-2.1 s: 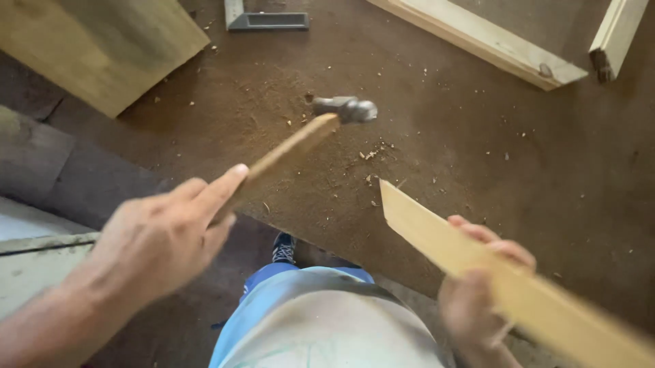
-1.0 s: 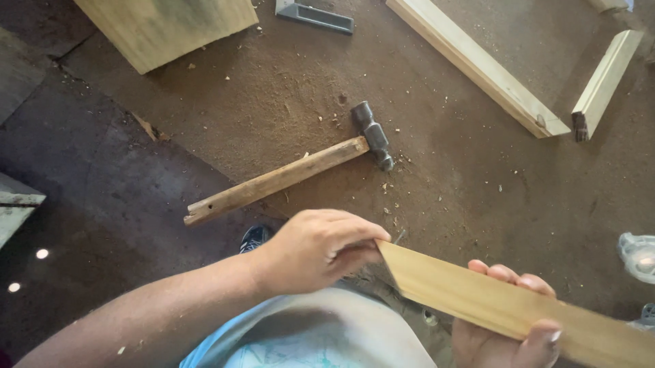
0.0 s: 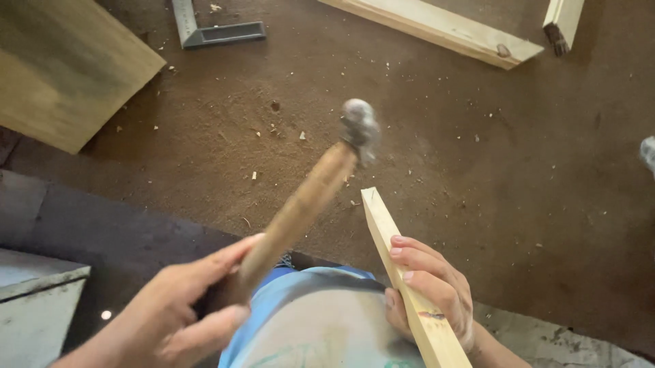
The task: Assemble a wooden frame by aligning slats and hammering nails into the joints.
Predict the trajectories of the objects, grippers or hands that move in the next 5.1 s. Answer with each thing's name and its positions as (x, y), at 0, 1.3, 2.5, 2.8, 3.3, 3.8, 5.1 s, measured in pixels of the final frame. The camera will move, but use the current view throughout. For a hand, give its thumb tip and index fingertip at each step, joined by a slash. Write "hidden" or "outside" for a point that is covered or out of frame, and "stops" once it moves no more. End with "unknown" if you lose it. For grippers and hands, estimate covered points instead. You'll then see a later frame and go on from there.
ball-peen hammer with wooden handle: (297, 213) (330, 225) (318, 223) (238, 186) (204, 203) (204, 203) (319, 218)
short mitered wooden slat: (420, 296) (420, 297) (420, 301) (523, 267) (474, 318) (452, 307) (436, 291)
left hand: (241, 310)/(266, 242) (280, 324)/(299, 237) (274, 323)/(291, 230) (211, 244)/(219, 186) (314, 311)/(316, 254) (274, 244)/(279, 220) (278, 297)/(293, 215)
right hand: (389, 293)/(407, 279) (390, 291)/(407, 276) (396, 299)/(412, 281) (528, 263)/(512, 241) (539, 313)/(482, 267) (459, 332)/(478, 298) (408, 288)/(426, 276)

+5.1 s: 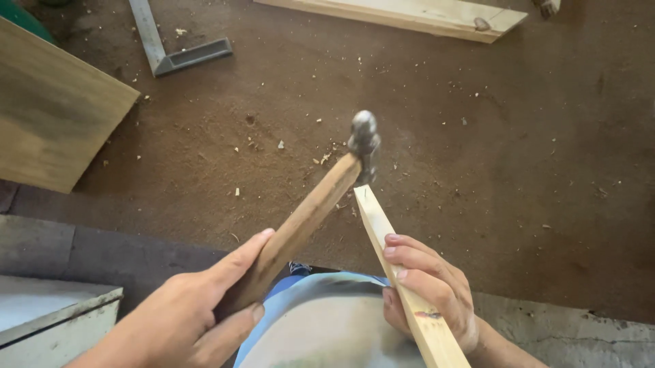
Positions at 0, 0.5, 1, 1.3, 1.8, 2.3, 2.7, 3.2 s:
ball-peen hammer with wooden handle: (302, 225) (301, 214) (215, 183) (215, 183) (215, 183) (229, 180) (246, 206) (315, 230)
short mitered wooden slat: (414, 291) (415, 292) (497, 249) (421, 277) (435, 295) (411, 279) (428, 290) (428, 288)
left hand: (256, 312)/(267, 227) (253, 309)/(260, 217) (228, 250)/(208, 195) (291, 301)/(289, 249) (258, 254)/(267, 243) (190, 232)/(179, 192) (238, 287)/(227, 224) (278, 321)/(285, 239)
right hand: (387, 290)/(401, 277) (388, 293)/(403, 278) (527, 243)/(482, 219) (486, 261)/(433, 238) (452, 307)/(454, 267) (391, 291)/(403, 273) (399, 289)/(410, 276) (400, 286)/(412, 272)

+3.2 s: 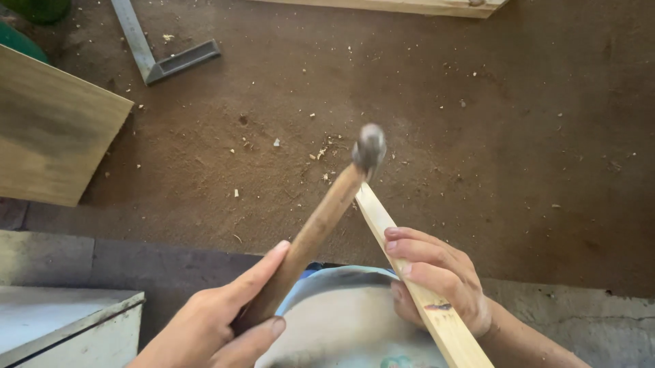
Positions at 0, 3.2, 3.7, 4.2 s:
ball-peen hammer with wooden handle: (313, 233) (247, 178) stops
short mitered wooden slat: (425, 286) (461, 235) (446, 224) (499, 222)
right hand: (398, 285)/(407, 271) (432, 293)/(429, 261) (452, 305)/(440, 258) (439, 271)/(417, 239)

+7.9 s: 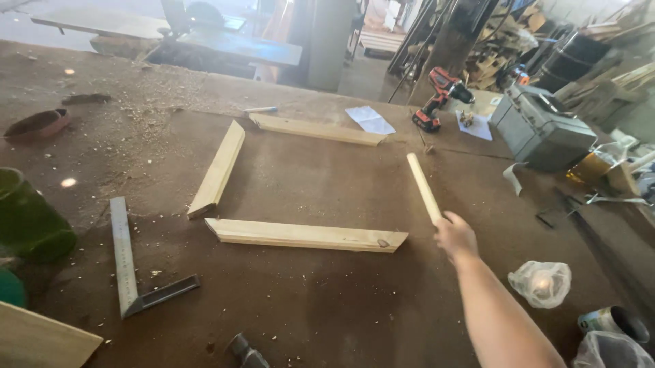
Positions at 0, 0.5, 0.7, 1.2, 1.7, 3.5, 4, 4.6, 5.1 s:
short mitered wooden slat: (426, 192) (358, 336) outside hidden outside hidden hidden outside outside

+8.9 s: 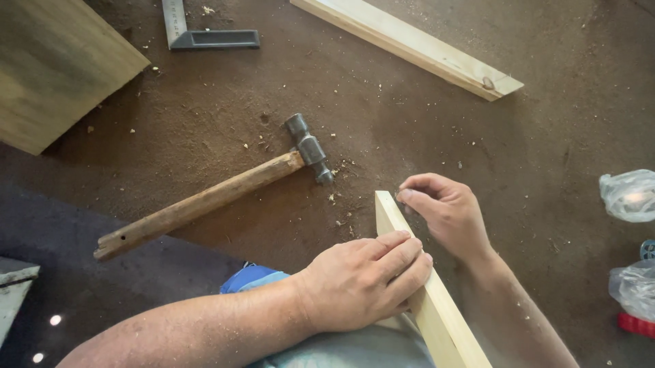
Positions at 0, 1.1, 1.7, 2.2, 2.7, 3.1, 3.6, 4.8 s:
ball-peen hammer with wooden handle: (213, 198) (213, 198) (249, 184) (338, 201) (355, 203) (343, 201) (354, 207) (377, 202)
left hand: (422, 283)/(424, 259) (377, 286)/(396, 250) (231, 214)/(222, 192) (311, 243)/(323, 201) (333, 240)/(340, 197) (318, 244)/(325, 196) (327, 254)/(333, 201) (352, 251)/(356, 199)
right hand: (404, 192)/(402, 194) (391, 195)/(387, 197) (402, 196)/(398, 202) (401, 198)/(397, 203) (403, 198)/(399, 201) (422, 213)/(411, 199) (407, 339)/(446, 304) (428, 313)/(448, 306)

